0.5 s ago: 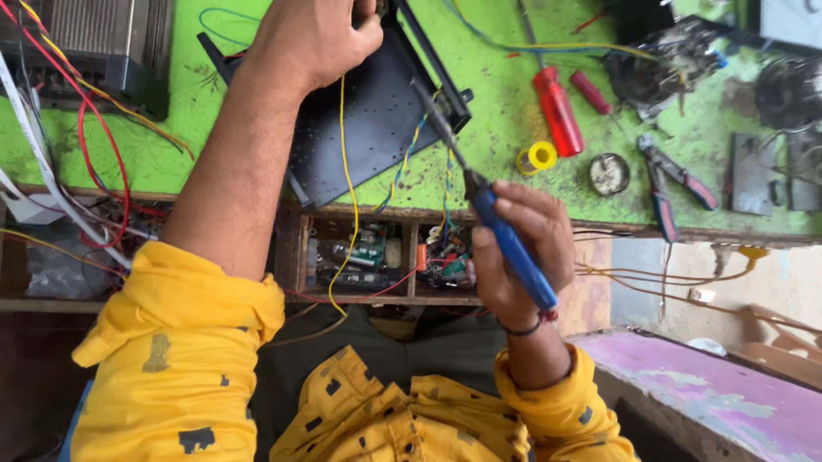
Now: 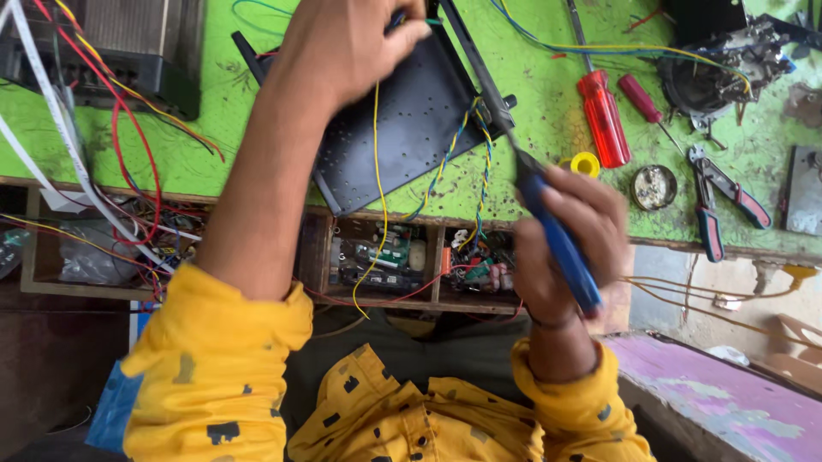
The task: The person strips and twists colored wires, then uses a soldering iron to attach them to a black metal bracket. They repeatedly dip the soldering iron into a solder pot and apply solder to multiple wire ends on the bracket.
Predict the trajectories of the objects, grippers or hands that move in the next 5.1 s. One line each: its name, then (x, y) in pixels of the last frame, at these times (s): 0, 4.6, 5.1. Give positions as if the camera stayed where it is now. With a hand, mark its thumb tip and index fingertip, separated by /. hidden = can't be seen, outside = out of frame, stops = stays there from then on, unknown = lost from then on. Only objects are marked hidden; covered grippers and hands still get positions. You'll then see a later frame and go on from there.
blue-handled soldering iron: (533, 186) (472, 136) (479, 149)
right hand: (530, 216)/(557, 195) (462, 158)/(482, 132) (472, 174)/(494, 149)

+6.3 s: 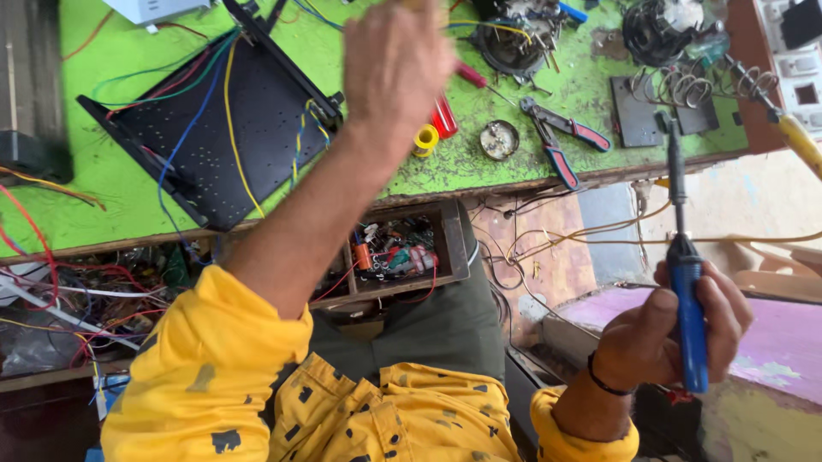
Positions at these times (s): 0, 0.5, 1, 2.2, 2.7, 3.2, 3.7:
blue-handled soldering iron: (683, 263) hidden hidden (629, 234) (524, 244) (457, 184) (343, 146)
banana: (421, 5) (578, 70) (542, 103) (542, 103) (542, 103) (542, 103) hidden
blue wire: (173, 154) (173, 154) (173, 154) (187, 189) (72, 143) (17, 94) (75, 102)
left hand: (437, 41)/(432, 14) (614, 79)/(602, 61) (356, 99)/(354, 95) (228, 387)/(225, 360) (215, 130)/(222, 122) (212, 137)/(215, 135) (260, 63)/(243, 64)

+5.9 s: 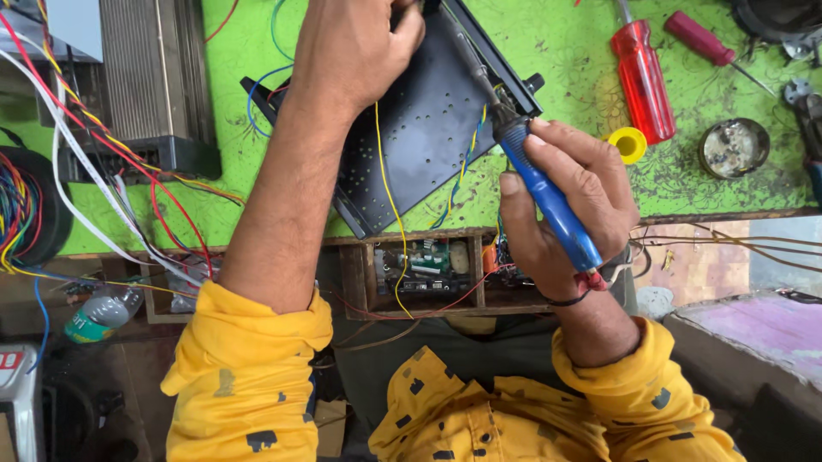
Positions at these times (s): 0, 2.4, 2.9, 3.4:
blue-handled soldering iron: (511, 135) (495, 104) (494, 107) (542, 149)
right hand: (510, 168)/(534, 136) (486, 133)/(510, 99) (488, 140)/(506, 107) (535, 186)/(564, 164)

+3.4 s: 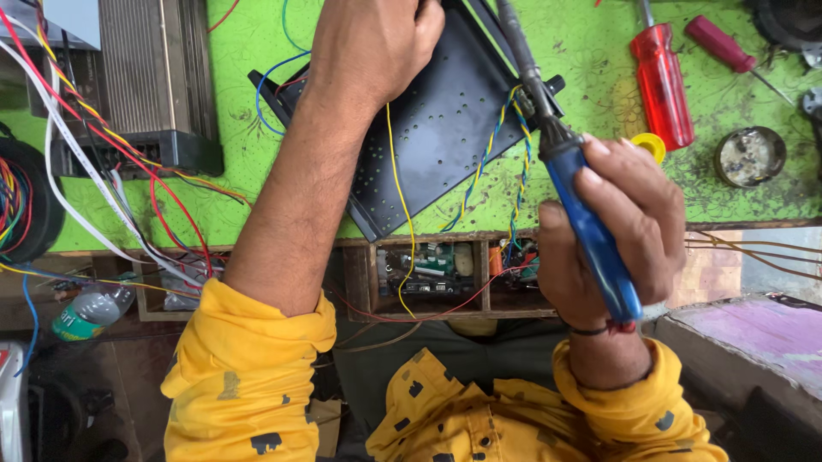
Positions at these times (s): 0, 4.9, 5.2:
blue-handled soldering iron: (563, 154) (649, 205) outside
right hand: (553, 191)/(586, 170) (645, 260)/(687, 222) (805, 388)/outside

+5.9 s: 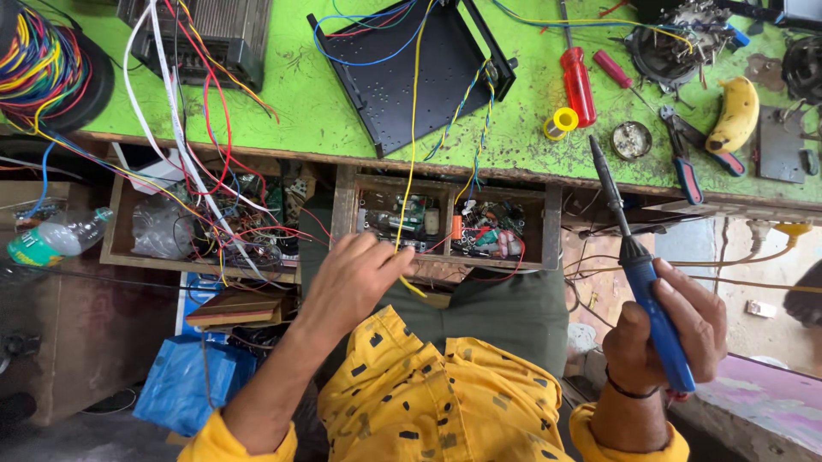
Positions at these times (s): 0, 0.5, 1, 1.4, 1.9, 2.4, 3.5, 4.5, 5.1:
blue-handled soldering iron: (636, 263) (619, 261) (634, 256) (646, 175) (497, 117) (481, 89) (479, 82) stops
yellow wire: (414, 148) (397, 99) (372, 144) (376, 157) (363, 155) stops
left hand: (398, 272)/(408, 250) (399, 180)/(398, 174) (445, 19)/(435, 18) (443, 33)/(427, 29) (436, 27)/(418, 26) (436, 25)/(421, 23) stops
right hand: (634, 303)/(663, 281) (613, 293)/(643, 276) (630, 286)/(654, 275) (627, 216)/(650, 203) (490, 149)/(512, 122) (474, 116)/(493, 89) (471, 110)/(491, 81) stops

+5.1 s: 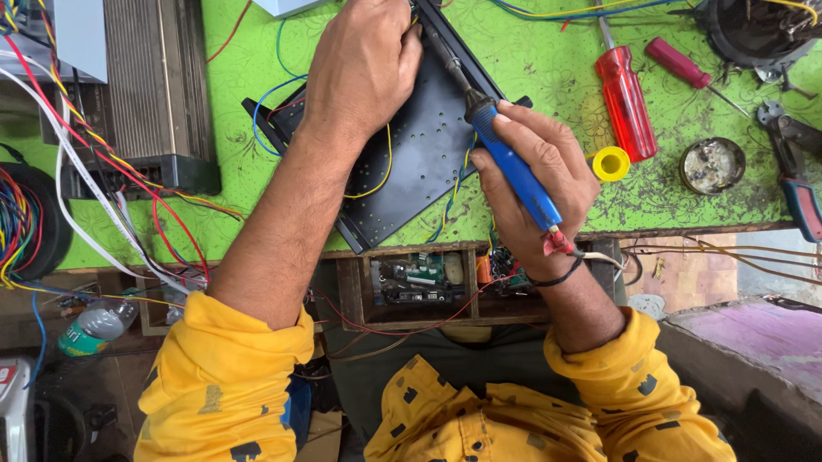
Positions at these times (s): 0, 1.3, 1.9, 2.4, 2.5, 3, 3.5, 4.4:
blue-handled soldering iron: (484, 118) (590, 200) (685, 236) (790, 280) outside (765, 310) (761, 306) (762, 304)
left hand: (414, 32)/(399, 28) (399, 50)/(386, 46) (404, 65)/(373, 62) (392, 47)/(381, 45) (392, 46)/(383, 45) (395, 35)/(389, 42) (396, 35)/(392, 33) (401, 35)/(395, 35)
right hand: (476, 153)/(501, 118) (584, 244)/(628, 223) (677, 279)/(723, 260) outside outside (810, 345)/outside (808, 348)/outside (812, 346)/outside

